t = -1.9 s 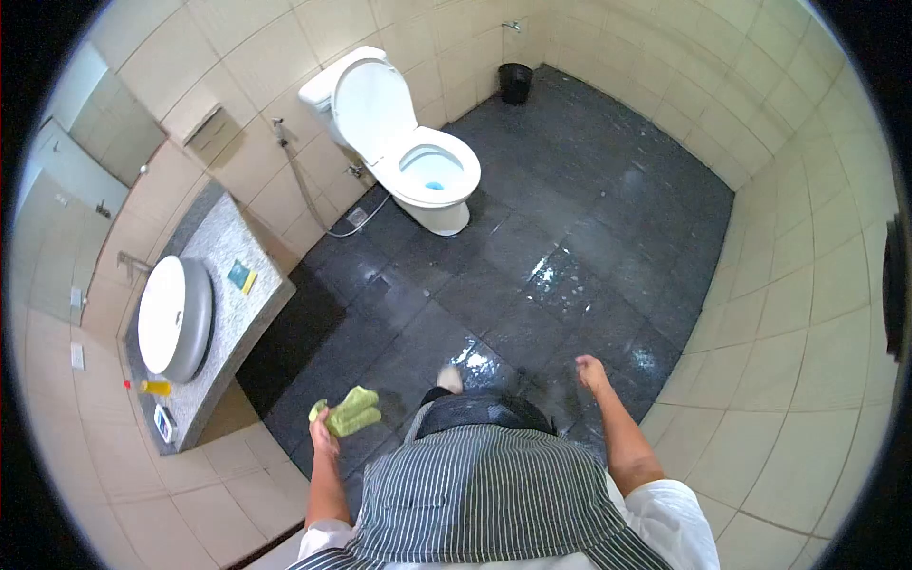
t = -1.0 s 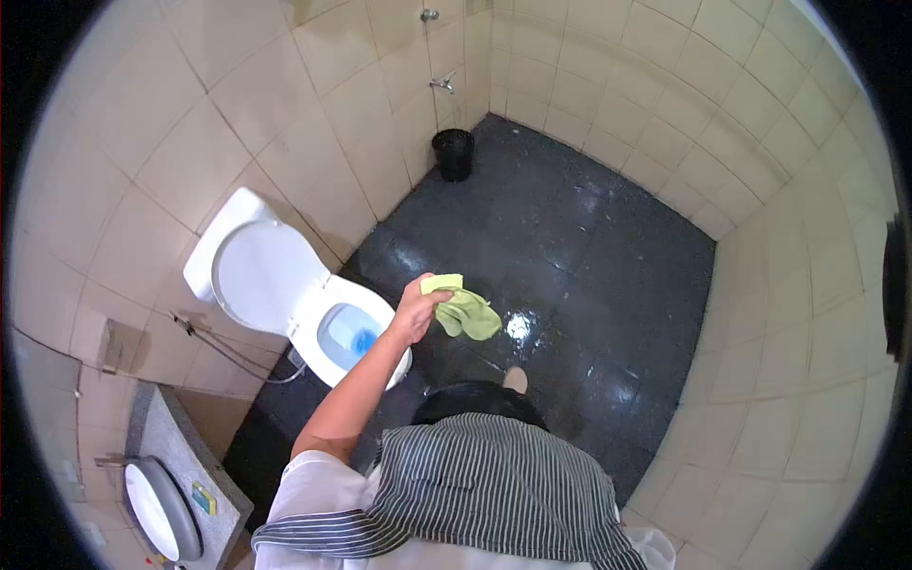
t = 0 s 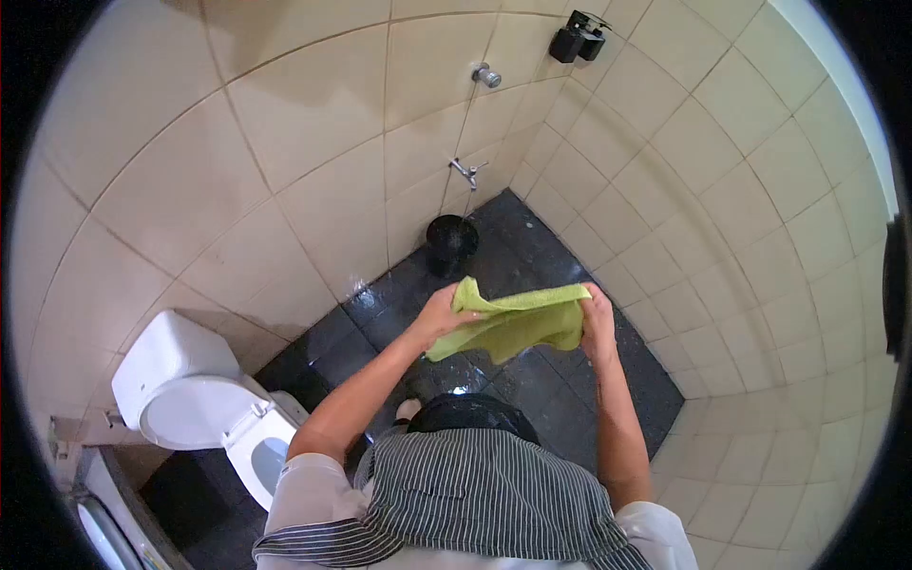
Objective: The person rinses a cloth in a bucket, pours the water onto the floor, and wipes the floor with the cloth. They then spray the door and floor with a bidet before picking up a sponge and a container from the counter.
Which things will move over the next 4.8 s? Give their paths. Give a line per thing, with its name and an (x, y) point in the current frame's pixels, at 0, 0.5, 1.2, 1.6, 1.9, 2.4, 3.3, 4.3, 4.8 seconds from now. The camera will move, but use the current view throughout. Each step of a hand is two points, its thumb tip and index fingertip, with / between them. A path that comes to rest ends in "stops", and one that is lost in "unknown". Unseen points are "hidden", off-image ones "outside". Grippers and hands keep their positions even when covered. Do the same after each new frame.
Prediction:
green cloth: (516, 318) (502, 191) (444, 228) (448, 224) (457, 208) (449, 228) (456, 222) (450, 221) (450, 232)
left hand: (476, 311)/(475, 289) (474, 176)/(477, 179) (454, 228)/(449, 234) (453, 221)/(449, 227) (473, 211)/(469, 210) (443, 224)/(435, 229) (452, 226)/(449, 224) (449, 210)/(455, 210) (451, 242)/(447, 234)
right hand: (578, 286)/(571, 287) (527, 178)/(521, 178) (459, 232)/(458, 227) (460, 230)/(460, 232) (470, 203)/(465, 206) (452, 236)/(452, 231) (461, 216)/(463, 216) (452, 210)/(456, 211) (455, 234)/(455, 232)

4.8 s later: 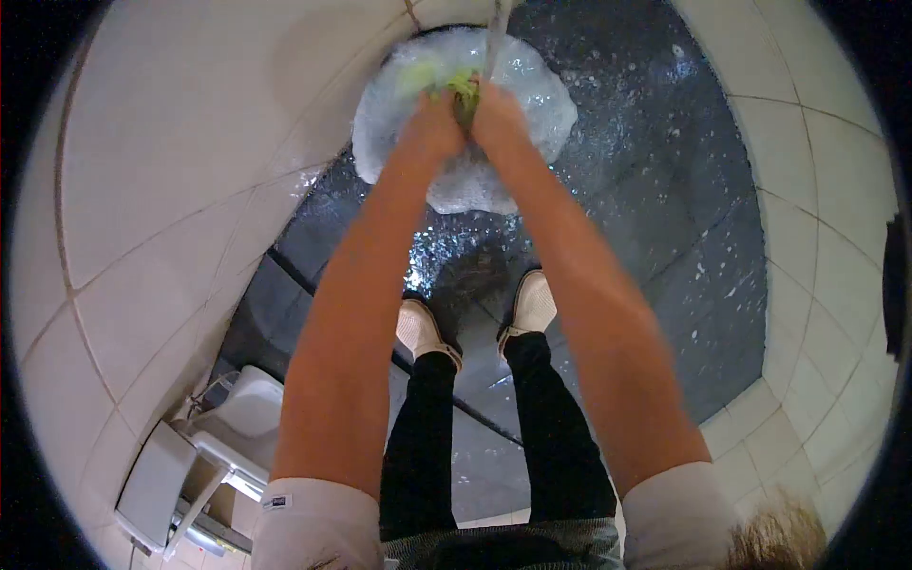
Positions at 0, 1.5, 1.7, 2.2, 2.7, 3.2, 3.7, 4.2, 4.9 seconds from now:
green cloth: (456, 88) (492, 91) (372, 124) (480, 97) (478, 97) (473, 114) (428, 107) (383, 103) (447, 118)
left hand: (462, 123)/(449, 90) (420, 77)/(440, 80) (399, 61)/(437, 61) (447, 59)/(460, 61) (443, 75)/(461, 81) (465, 37)/(508, 45) (456, 146)/(456, 134) (450, 57)/(469, 61) (454, 146)/(443, 114)
right hand: (476, 99)/(476, 85) (418, 112)/(433, 76) (246, 190)/(256, 125) (517, 73)/(530, 61) (420, 121)/(437, 89) (518, 70)/(531, 81) (466, 136)/(475, 126) (395, 69)/(416, 91) (476, 111)/(485, 104)

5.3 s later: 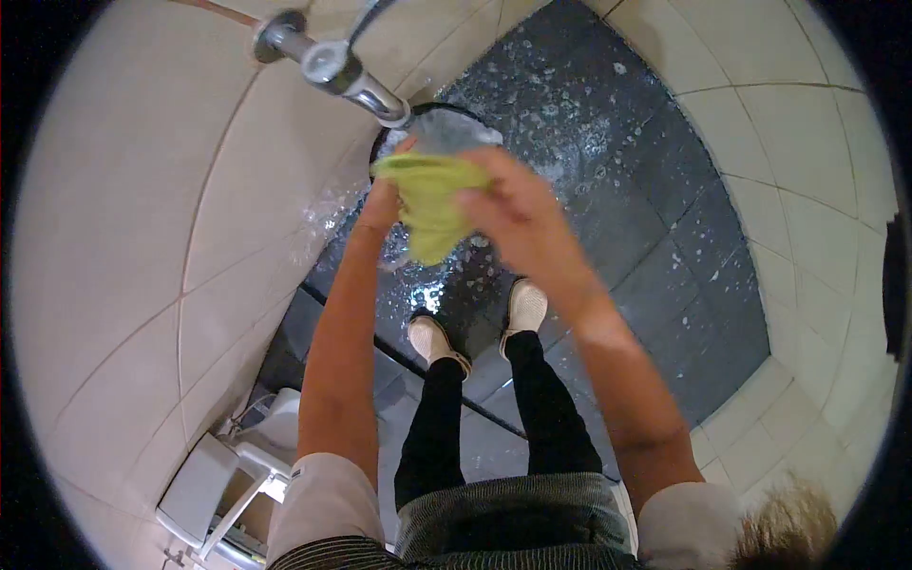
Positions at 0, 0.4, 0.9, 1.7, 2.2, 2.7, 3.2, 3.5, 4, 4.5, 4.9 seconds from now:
green cloth: (432, 199) (494, 195) (362, 226) (338, 253) (329, 263) (348, 453) (346, 474) (348, 470) (351, 471) (352, 478) (368, 491)
black plastic bucket: (436, 154) (436, 154) (436, 154) (436, 154) (436, 154) (438, 167) (458, 161) (480, 142) (505, 139) (518, 144) (508, 155)
left hand: (435, 190)/(433, 150) (504, 242)/(520, 153) (348, 144)/(406, 150) (483, 168)/(458, 173) (290, 229)/(301, 234) (343, 420)/(334, 419) (339, 443)/(332, 446) (339, 438)/(333, 441) (344, 440)/(337, 440) (342, 446)/(336, 447) (354, 464)/(350, 466)
right hand: (467, 192)/(457, 161) (487, 141)/(452, 144) (374, 219)/(343, 215) (372, 231)/(372, 224) (405, 279)/(379, 250) (393, 208)/(398, 208) (424, 209)/(430, 206) (456, 167)/(467, 159) (497, 147)/(515, 144) (532, 145)/(546, 140) (531, 152)/(537, 144)

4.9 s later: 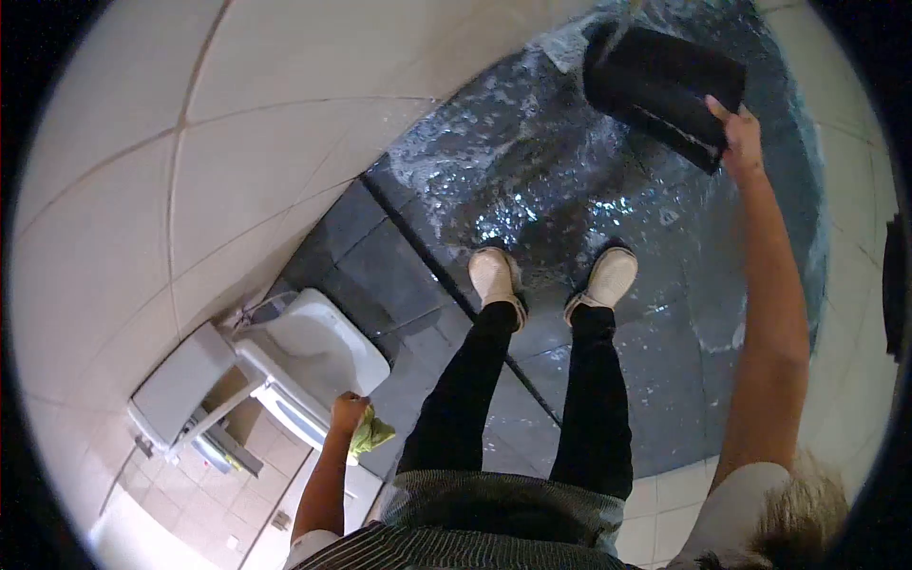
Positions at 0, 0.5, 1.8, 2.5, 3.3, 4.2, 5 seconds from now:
green cloth: (370, 433) (375, 437) hidden hidden hidden (795, 546) (709, 547)
black plastic bucket: (664, 91) (690, 121) (779, 448) (556, 549) (542, 563) outside outside
left hand: (363, 398)/(358, 399) (367, 400)/(360, 396) (458, 318)/(433, 292) (859, 330)/(857, 286) unknown
right hand: (708, 93)/(709, 89) (718, 119)/(725, 120) (763, 456)/(762, 454) (556, 544)/(554, 540) outside outside outside

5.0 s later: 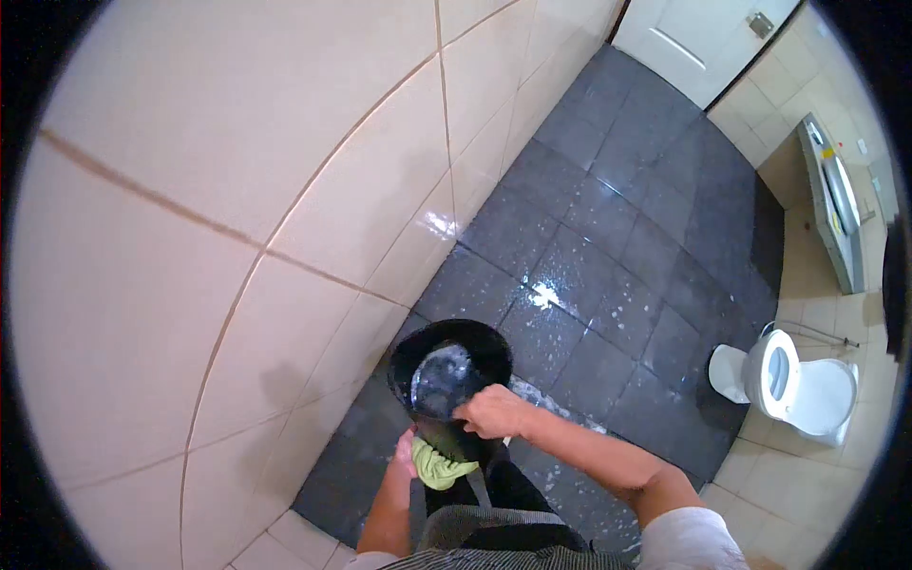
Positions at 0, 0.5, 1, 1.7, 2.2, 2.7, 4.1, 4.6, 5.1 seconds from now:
green cloth: (439, 466) (458, 377) (461, 301) (400, 396) (480, 328) (503, 362) (578, 461) (374, 385) (525, 508)
black plastic bucket: (450, 385) (472, 264) (486, 184) (460, 315) (563, 308) (619, 321) (690, 534) outside outside
left hand: (419, 419)/(443, 422) (439, 326)/(456, 338) (449, 251)/(471, 257) (392, 349)/(406, 355) (505, 300)/(494, 302) (513, 327)/(523, 335) (617, 468)/(626, 431) (437, 411)/(429, 394) (557, 502)/(554, 486)
right hand: (470, 424)/(466, 412) (475, 256)/(476, 247) (494, 266)/(494, 264) (445, 330)/(444, 322) (568, 324)/(570, 320) (578, 360)/(578, 352) (655, 552)/(665, 548) outside outside

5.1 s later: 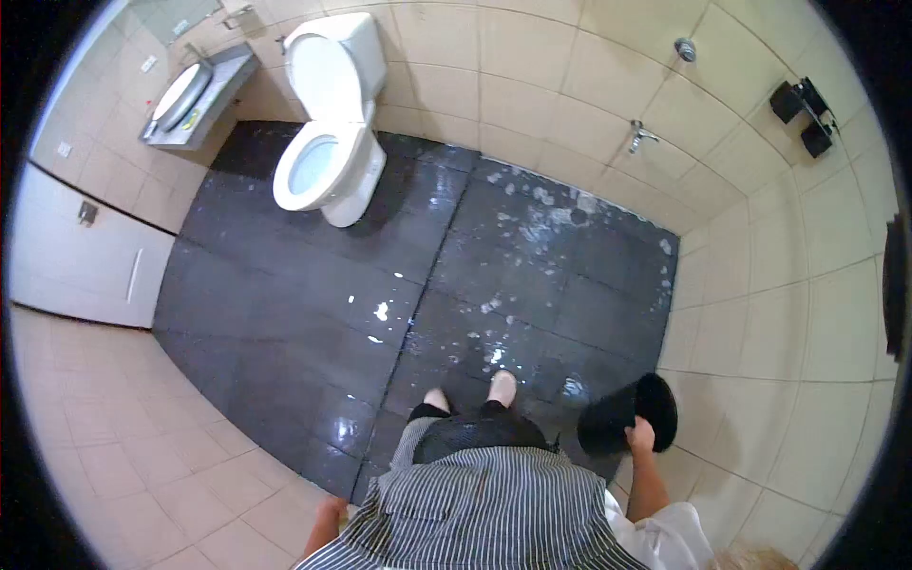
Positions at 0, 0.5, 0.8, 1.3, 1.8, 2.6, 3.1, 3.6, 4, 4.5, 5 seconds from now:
green cloth: (343, 522) (363, 461) (357, 447) (386, 450) (421, 452) (268, 243) (185, 198) (136, 166) (120, 204) (82, 344) (208, 475)
black plastic bucket: (628, 418) (625, 286) (606, 238) (573, 176) (563, 169) (563, 169) (563, 169) hidden hidden hidden hidden
left hand: (347, 494)/(341, 491) (366, 434)/(359, 441) (361, 416)/(348, 423) (403, 431)/(384, 442) (437, 421)/(424, 436) (239, 235)/(247, 238) (177, 202)/(176, 208) (135, 160)/(126, 160) (141, 195)/(134, 185) (86, 366)/(88, 354) (202, 471)/(217, 459)
right hand: (626, 426)/(635, 415) (634, 326)/(640, 317) (623, 278)/(625, 267) (590, 208)/(589, 203) (569, 210)/(570, 193) (270, 229)/(267, 251) (177, 184)/(177, 185) (156, 158)/(149, 159) (112, 206)/(108, 220) (71, 338)/(71, 338) (205, 467)/(203, 467)

